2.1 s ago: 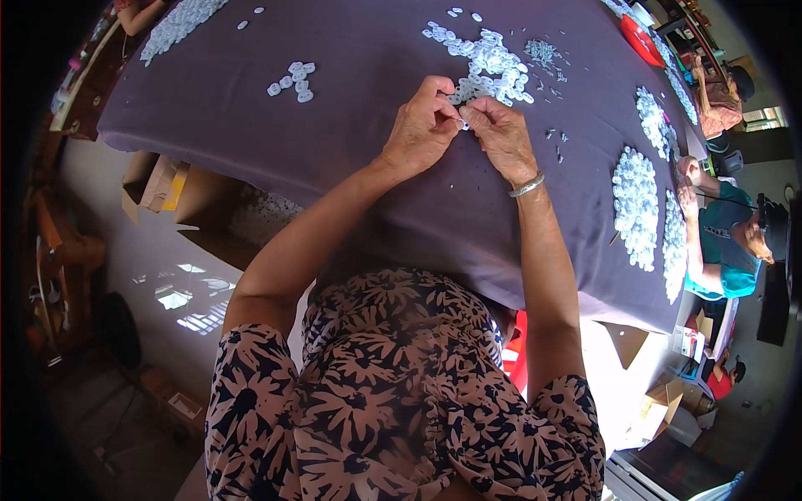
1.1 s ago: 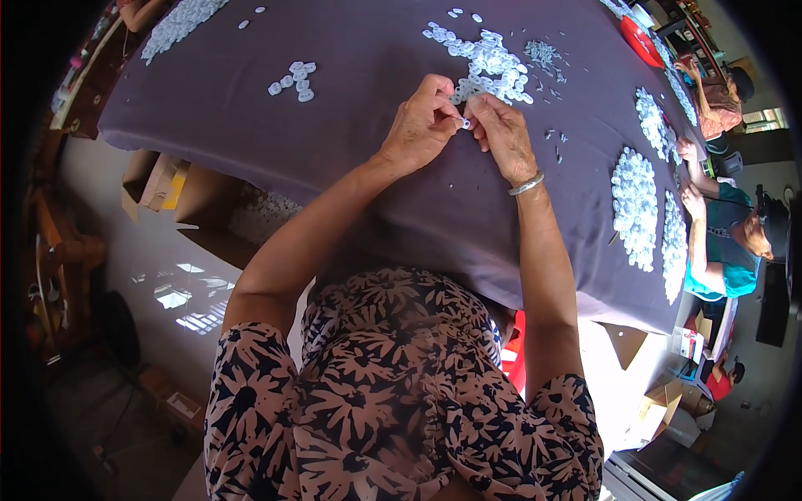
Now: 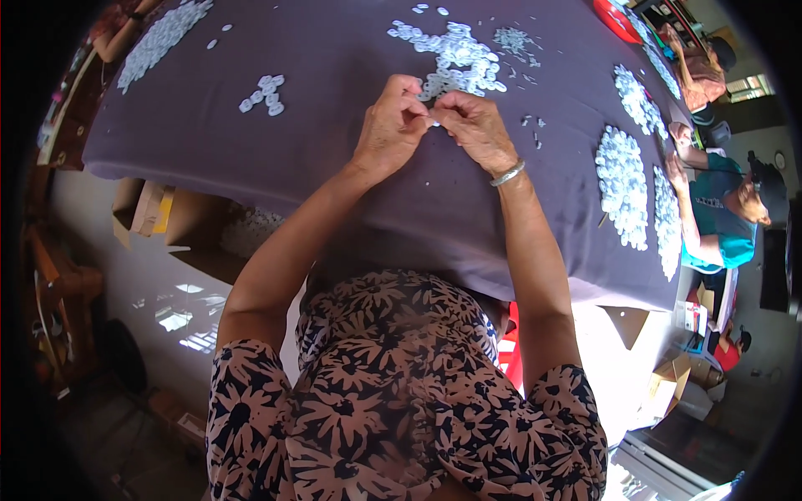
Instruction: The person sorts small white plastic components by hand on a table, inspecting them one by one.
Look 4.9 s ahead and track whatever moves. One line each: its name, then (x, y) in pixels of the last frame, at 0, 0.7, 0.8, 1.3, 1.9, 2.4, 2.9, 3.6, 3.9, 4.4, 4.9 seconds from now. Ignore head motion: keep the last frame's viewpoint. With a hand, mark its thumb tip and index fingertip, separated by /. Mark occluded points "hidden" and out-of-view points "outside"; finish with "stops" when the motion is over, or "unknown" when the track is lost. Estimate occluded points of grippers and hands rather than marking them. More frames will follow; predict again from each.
small white plastic piece with metal pin: (434, 123) (371, 72) (378, 79) (387, 82) (392, 83) (437, 117) stops
white oval plastic shell: hidden (409, 108) (409, 108) (422, 109) (437, 110) (472, 127) (446, 97) (441, 105) stops
left hand: (426, 118)/(421, 105) (366, 74)/(345, 58) (372, 79)/(353, 63) (379, 83)/(361, 67) (385, 85)/(369, 69) (430, 115)/(419, 92) (430, 116)/(422, 90) stops
right hand: (434, 114)/(435, 116) (446, 101)/(442, 100) (436, 103)/(433, 101) (406, 112)/(415, 103) (440, 109)/(437, 100) (477, 126)/(478, 119) (451, 96)/(446, 91) (448, 101)/(442, 97) stops

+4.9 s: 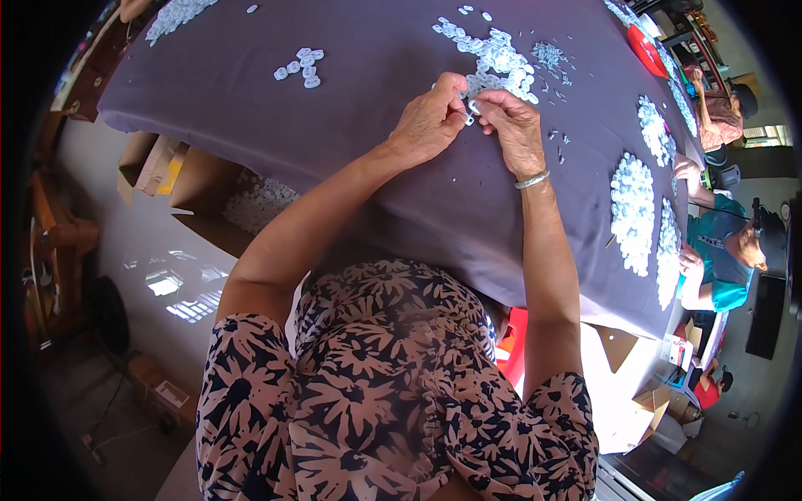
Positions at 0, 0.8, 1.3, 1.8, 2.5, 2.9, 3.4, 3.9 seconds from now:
white oval plastic shell: (472, 107) (467, 108) (470, 109) (473, 115) (467, 126) (444, 111) (415, 93) (386, 77)
left hand: (460, 115)/(463, 87) (458, 111)/(453, 84) (461, 108)/(457, 83) (468, 108)/(466, 85) (463, 122)/(466, 90) (462, 130)/(477, 101) (461, 129)/(481, 108) (387, 69)/(389, 70)

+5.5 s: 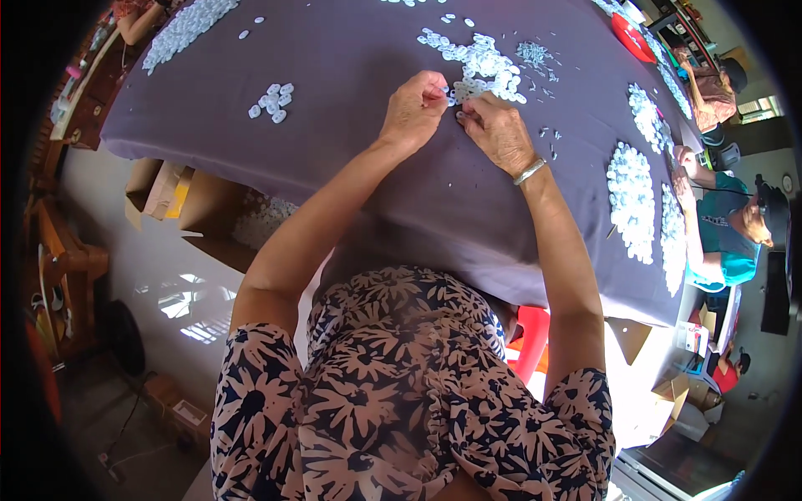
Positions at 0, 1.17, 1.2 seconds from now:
white oval plastic shell: (450, 100) (430, 100) (430, 99)
white oval plastic shell: (461, 115) (469, 139) (469, 139)
left hand: (443, 101)/(445, 86) (426, 90)/(423, 82) (426, 91)/(424, 82)
right hand: (465, 119)/(469, 112) (467, 105)/(463, 92) (469, 106)/(465, 94)

